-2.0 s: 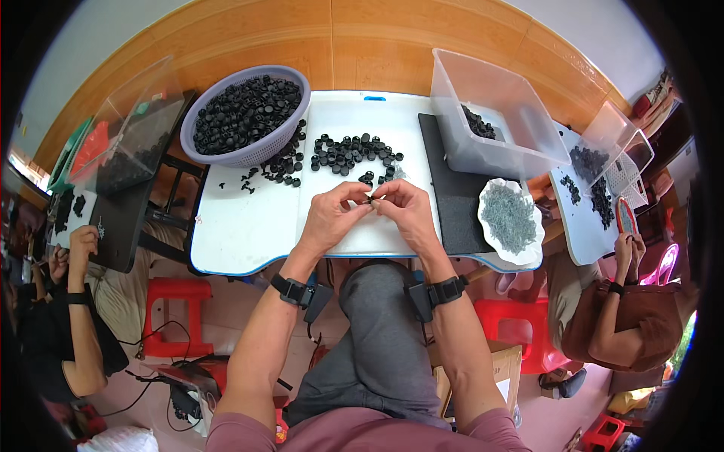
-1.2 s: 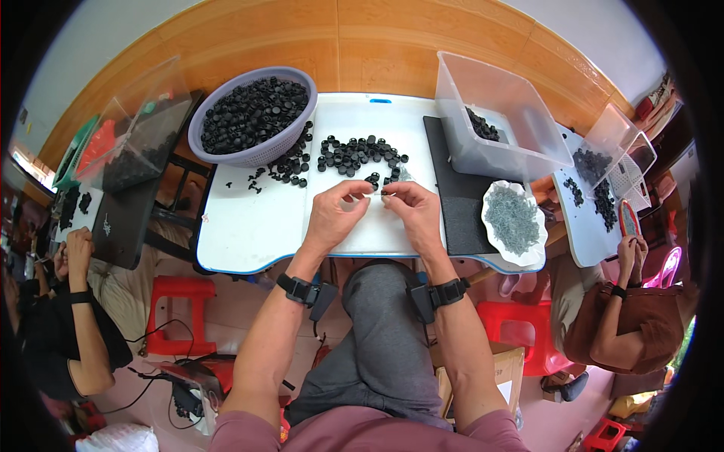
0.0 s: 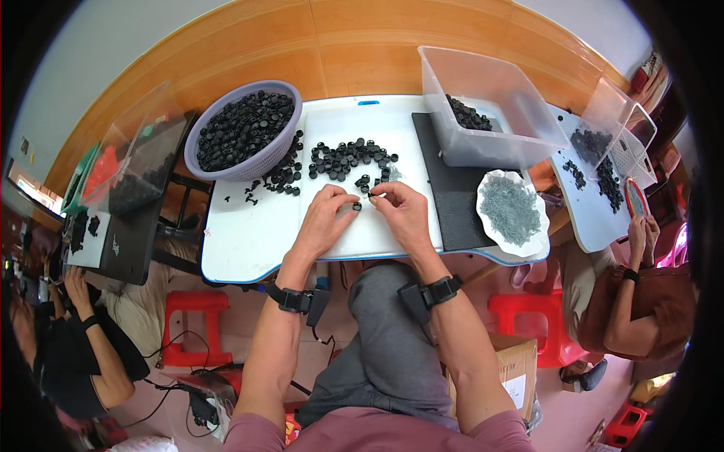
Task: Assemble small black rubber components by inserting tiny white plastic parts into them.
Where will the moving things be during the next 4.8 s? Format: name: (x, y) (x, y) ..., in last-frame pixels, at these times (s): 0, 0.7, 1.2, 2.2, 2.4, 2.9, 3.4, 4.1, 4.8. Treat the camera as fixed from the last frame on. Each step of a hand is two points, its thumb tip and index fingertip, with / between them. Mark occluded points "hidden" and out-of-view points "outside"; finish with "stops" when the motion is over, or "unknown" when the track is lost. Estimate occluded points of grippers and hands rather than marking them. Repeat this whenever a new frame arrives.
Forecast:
small black rubber wheel: (371, 194) (380, 189) (369, 203) (367, 205) (368, 204) (368, 204) (365, 206) stops
black rubber cap: (356, 207) (370, 211) (362, 206) stops
left hand: (354, 216)/(356, 200) (369, 220)/(366, 205) (363, 213)/(360, 200) stops

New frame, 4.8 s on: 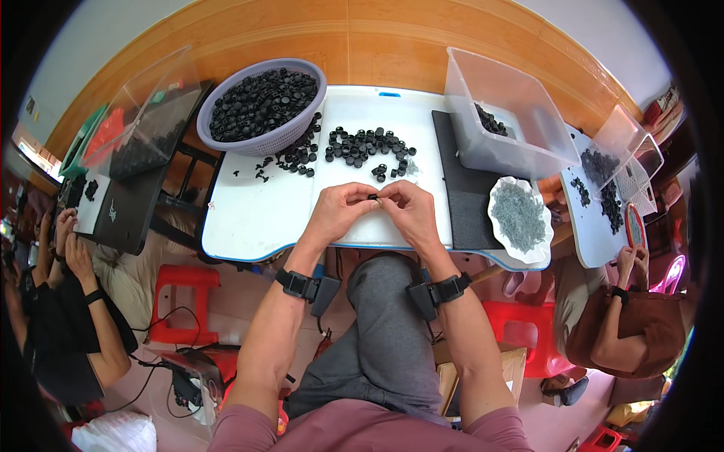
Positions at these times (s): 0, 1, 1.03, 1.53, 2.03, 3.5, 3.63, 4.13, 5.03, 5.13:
small black rubber wheel: hidden hidden hidden hidden (358, 161) (370, 185) stops
tiny pale pin: hidden hidden hidden hidden hidden hidden hidden (420, 189) (381, 193) (380, 193)
left hand: (374, 205)/(376, 193) (298, 116)/(295, 107) (287, 104)/(283, 94) (362, 152)/(368, 137) (360, 168)/(361, 160) (370, 190)/(369, 180) (370, 191)/(369, 181) stops
right hand: (380, 199)/(381, 196) (396, 184)/(396, 184) (394, 183)/(395, 183) (402, 179)/(403, 180) (399, 181)/(401, 182) (432, 184)/(428, 178) (428, 191)/(424, 187) (428, 190)/(426, 189) (387, 197)/(384, 191) (385, 198)/(381, 192)

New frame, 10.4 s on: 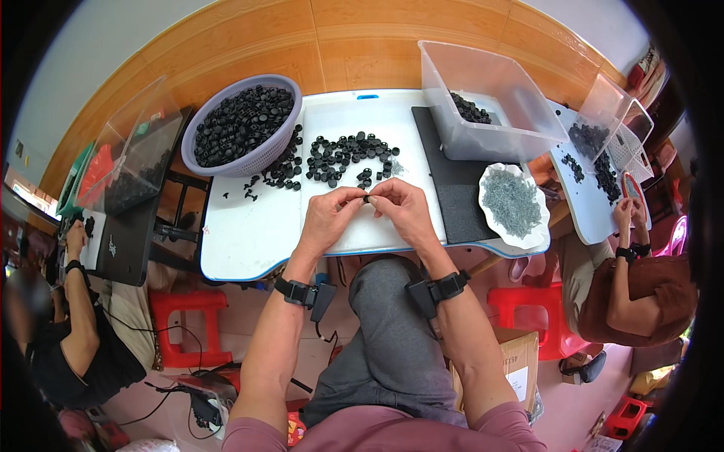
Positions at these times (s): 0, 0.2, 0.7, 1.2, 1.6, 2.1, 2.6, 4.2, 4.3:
small black rubber wheel: (366, 199) (367, 196) (378, 190) (378, 188) (376, 189) (386, 181) (384, 181) (367, 195) (368, 195)
left hand: (361, 202)/(363, 193) (359, 200)/(361, 192) (339, 185)/(338, 175) (361, 196)/(356, 185) (360, 197)/(357, 185) (361, 188)/(356, 175) (359, 186)/(357, 175) (365, 203)/(360, 190) (365, 202)/(360, 190)
right hand: (370, 200)/(369, 195) (370, 200)/(370, 192) (377, 194)/(378, 188) (378, 192)/(380, 185) (377, 194)/(378, 185) (386, 186)/(388, 179) (384, 186)/(386, 179) (374, 198)/(371, 190) (374, 198)/(372, 190)

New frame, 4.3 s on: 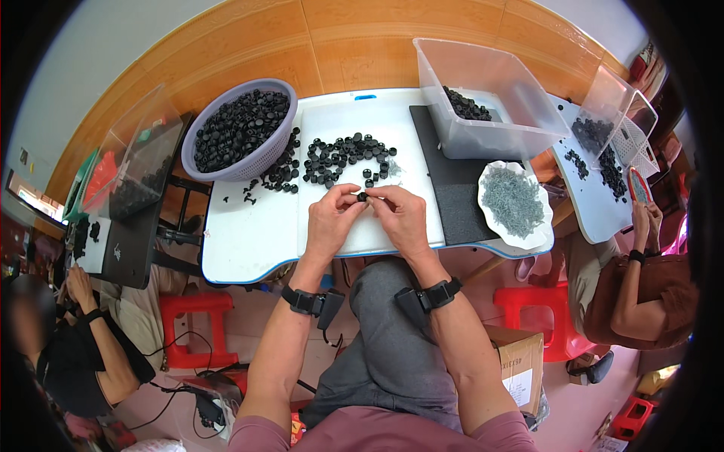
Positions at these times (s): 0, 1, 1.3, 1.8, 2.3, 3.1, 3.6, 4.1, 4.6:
left hand: (363, 204)/(358, 192) (365, 205)/(358, 197) (364, 205)/(359, 197) (365, 205)/(358, 197) (363, 207)/(362, 194) (363, 208)/(363, 197) (363, 207)/(366, 197) (298, 156)/(294, 146) (347, 194)/(343, 178)
right hand: (371, 199)/(369, 192) (373, 198)/(370, 193) (373, 198)/(371, 193) (372, 200)/(369, 196) (369, 203)/(366, 200) (370, 203)/(370, 197) (373, 202)/(375, 199) (381, 194)/(383, 195) (394, 183)/(394, 182)

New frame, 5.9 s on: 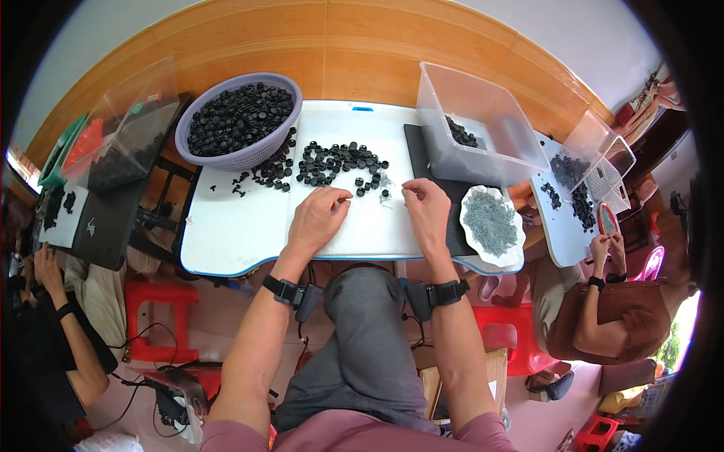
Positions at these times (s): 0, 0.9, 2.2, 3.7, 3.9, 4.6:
tiny pale pin: (403, 188) (353, 198) (371, 191) hidden (357, 198) (354, 202)
right hand: (409, 188)/(408, 184) (353, 198)/(357, 199) (375, 200)/(371, 193) (355, 204)/(354, 204) stops

